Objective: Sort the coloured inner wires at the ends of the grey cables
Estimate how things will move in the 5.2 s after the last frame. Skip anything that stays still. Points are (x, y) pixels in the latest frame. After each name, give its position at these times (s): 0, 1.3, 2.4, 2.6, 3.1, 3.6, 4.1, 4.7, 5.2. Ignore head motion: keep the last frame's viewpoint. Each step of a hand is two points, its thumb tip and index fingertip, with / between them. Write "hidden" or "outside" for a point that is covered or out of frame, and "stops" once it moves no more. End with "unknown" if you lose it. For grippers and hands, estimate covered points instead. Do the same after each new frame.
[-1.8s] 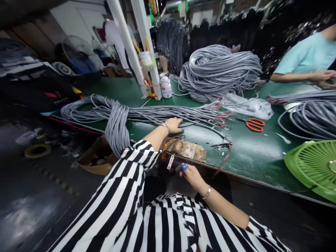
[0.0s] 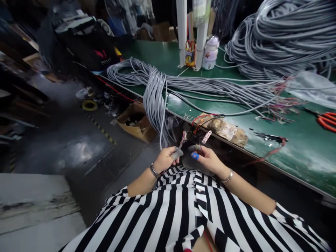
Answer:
grey cable with coloured wire ends: (161, 143) (167, 141) (168, 141) (168, 141) (166, 138) (168, 144) (169, 140) (175, 139) (175, 141)
left hand: (184, 154)/(181, 157) (176, 150)/(175, 152) (175, 151)/(175, 151) (172, 149)/(174, 150) (165, 148)/(168, 149) (180, 160)/(182, 158) (194, 147)/(195, 145) (199, 146)/(199, 143) (199, 151)/(199, 149)
right hand: (192, 155)/(190, 152) (175, 143)/(181, 138) (178, 142)/(181, 138) (182, 142)/(183, 140) (174, 146)/(176, 144) (184, 147)/(190, 150) (213, 137)/(207, 145) (212, 130)/(206, 139) (215, 131)/(206, 139)

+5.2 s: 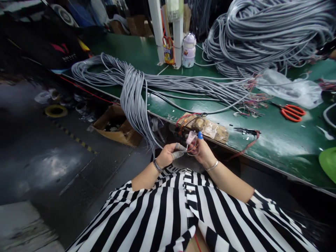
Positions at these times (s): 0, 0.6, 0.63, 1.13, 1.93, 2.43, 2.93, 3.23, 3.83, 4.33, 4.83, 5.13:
grey cable with coloured wire ends: (160, 146) (159, 153) (159, 153) (152, 153) (147, 152) (150, 148) (150, 150) (147, 154) (153, 154) (155, 153) (155, 150) (155, 149)
left hand: (185, 153)/(185, 151) (181, 169)/(182, 165) (181, 168)/(182, 164) (178, 161)/(180, 155) (176, 158)/(174, 160) (178, 152)/(178, 153) (177, 155)/(176, 157) (170, 164)/(170, 162) (179, 166)/(181, 163) (183, 169)/(183, 166) (176, 168)/(178, 168) (176, 166)/(177, 164)
right hand: (199, 131)/(191, 140) (201, 134)/(193, 143) (201, 134)/(193, 144) (206, 146)/(203, 151) (196, 136)/(190, 144) (197, 129)/(188, 139) (199, 130)/(191, 140) (199, 138)/(193, 147) (194, 160)/(192, 155) (194, 159)/(193, 155) (211, 144)/(213, 147) (199, 153)/(193, 165)

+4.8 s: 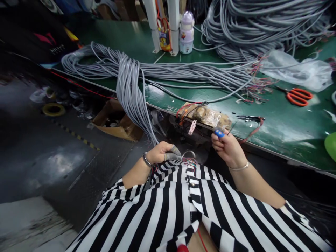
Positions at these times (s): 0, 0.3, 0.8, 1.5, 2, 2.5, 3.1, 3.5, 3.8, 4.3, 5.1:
grey cable with coloured wire ends: (156, 141) (156, 139) (160, 141) (158, 130) (162, 129) (161, 133) (155, 141) (159, 157) hidden hidden hidden
grey cable with coloured wire ends: (213, 101) (213, 101) (213, 101) (213, 101) (213, 101) (213, 101) (213, 101) (213, 101) (228, 97) (224, 14) (149, 152)
left hand: (178, 159)/(180, 158) (178, 156)/(180, 155) (180, 163)/(182, 162) (182, 137)/(183, 137) (187, 138)/(185, 139) (182, 149)/(182, 149) (176, 152)/(176, 150) (190, 116)/(191, 113) (229, 101)/(230, 92) (234, 23)/(232, 33) (165, 159)/(165, 163)
right hand: (214, 133)/(216, 135) (201, 143)/(195, 155) (188, 141)/(193, 146) (194, 125)/(193, 132) (195, 119)/(189, 128) (203, 124)/(193, 133) (201, 126)/(195, 135) (207, 129)/(199, 136) (202, 139)/(199, 145) (199, 145)/(198, 149) (179, 154)/(174, 135)

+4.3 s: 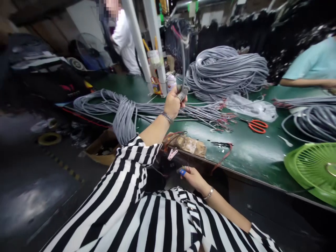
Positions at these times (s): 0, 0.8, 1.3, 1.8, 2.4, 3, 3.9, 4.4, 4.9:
grey cable with coloured wire ends: (183, 84) (134, 180) (137, 177) (135, 173) (134, 164) (135, 174) (136, 171) (138, 171) (137, 174)
left hand: (186, 90)/(188, 93) (147, 187)/(147, 191) (152, 181)/(154, 186) (143, 177)/(147, 183) (137, 170)/(139, 174) (148, 181)/(152, 183) (163, 163)/(165, 161) (167, 164)/(169, 164) (162, 175)/(165, 173)
right hand: (179, 170)/(180, 175) (155, 180)/(155, 162) (153, 175)/(157, 176) (154, 174)/(154, 167) (163, 184)/(171, 187) (157, 176)/(154, 176) (173, 148)/(172, 158) (173, 147)/(172, 157) (180, 149)/(175, 159)

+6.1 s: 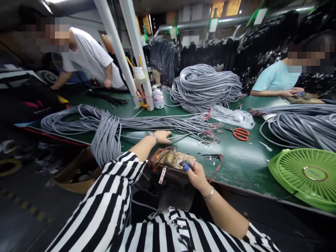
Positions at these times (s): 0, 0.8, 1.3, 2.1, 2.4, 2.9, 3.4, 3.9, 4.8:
grey cable with coloured wire ends: (176, 138) (176, 198) (131, 209) (118, 204) (116, 200) (117, 210) (119, 205) (118, 210) (118, 213)
left hand: (172, 142)/(171, 137) (171, 201)/(172, 198) (126, 219)/(134, 216) (132, 208)/(138, 208) (125, 208)/(134, 206) (137, 213)/(141, 214) (135, 209)/(141, 209) (138, 213)/(143, 214) (138, 220)/(142, 221)
right hand: (182, 166)/(182, 169) (182, 168)/(181, 169) (149, 205)/(149, 191) (141, 204)/(148, 204) (144, 201)/(147, 201) (138, 206)/(146, 202) (146, 213)/(149, 210) (146, 198)/(150, 193) (164, 209)/(166, 215)

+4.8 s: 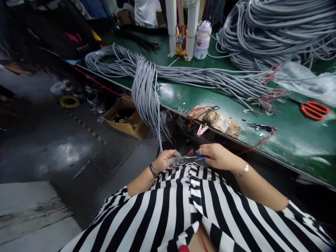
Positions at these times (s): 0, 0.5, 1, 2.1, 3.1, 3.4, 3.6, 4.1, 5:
grey cable with coloured wire ends: (161, 148) (162, 144) (162, 144) (166, 133) (160, 144) (157, 147) (157, 148) (160, 144) (162, 139)
left hand: (178, 157)/(178, 159) (180, 154)/(181, 155) (180, 154)/(180, 156) (190, 139)/(192, 136) (183, 151)/(184, 148) (181, 151)/(182, 148) (181, 151)/(182, 148) (179, 149)/(180, 153) (186, 157)/(186, 156)
right hand: (201, 156)/(202, 161) (192, 154)/(184, 141) (190, 152)/(186, 151) (207, 122)/(203, 134) (207, 133)/(199, 144) (188, 150)/(189, 146) (187, 149)/(189, 147) (192, 143)/(193, 145) (194, 156)/(196, 157)

